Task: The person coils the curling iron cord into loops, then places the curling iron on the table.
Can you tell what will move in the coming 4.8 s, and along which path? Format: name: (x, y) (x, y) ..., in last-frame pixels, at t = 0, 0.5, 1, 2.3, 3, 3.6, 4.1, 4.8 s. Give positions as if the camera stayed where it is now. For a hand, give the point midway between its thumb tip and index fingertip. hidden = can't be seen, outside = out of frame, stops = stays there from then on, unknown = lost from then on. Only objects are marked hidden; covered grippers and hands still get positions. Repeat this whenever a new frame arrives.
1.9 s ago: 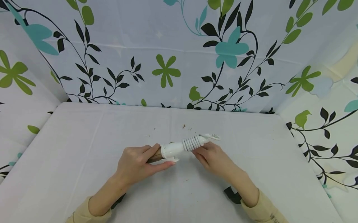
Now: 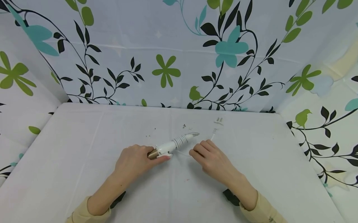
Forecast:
white curling iron with cord: (166, 147) (172, 161) (177, 168) (180, 171) (177, 159) (174, 153) (172, 158) (175, 165)
left hand: (156, 161) (158, 171) (163, 177) (169, 174) (168, 167) (163, 165) (160, 169) (161, 175)
right hand: (193, 151) (191, 155) (194, 153) (192, 154) (189, 151) (183, 163) (189, 163) (187, 163)

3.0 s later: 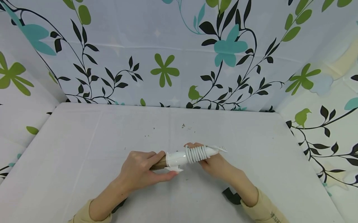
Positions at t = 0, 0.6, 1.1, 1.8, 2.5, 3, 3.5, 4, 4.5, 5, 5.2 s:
white curling iron with cord: (176, 159) (172, 153) (171, 158) (173, 165) (175, 173) (176, 175) (176, 174) (175, 173) stops
left hand: (167, 167) (162, 165) (159, 169) (160, 175) (162, 182) (158, 180) (161, 178) (163, 175) (166, 170) stops
right hand: (188, 151) (182, 163) (188, 163) (185, 163) (185, 169) (182, 170) (183, 167) (187, 164) stops

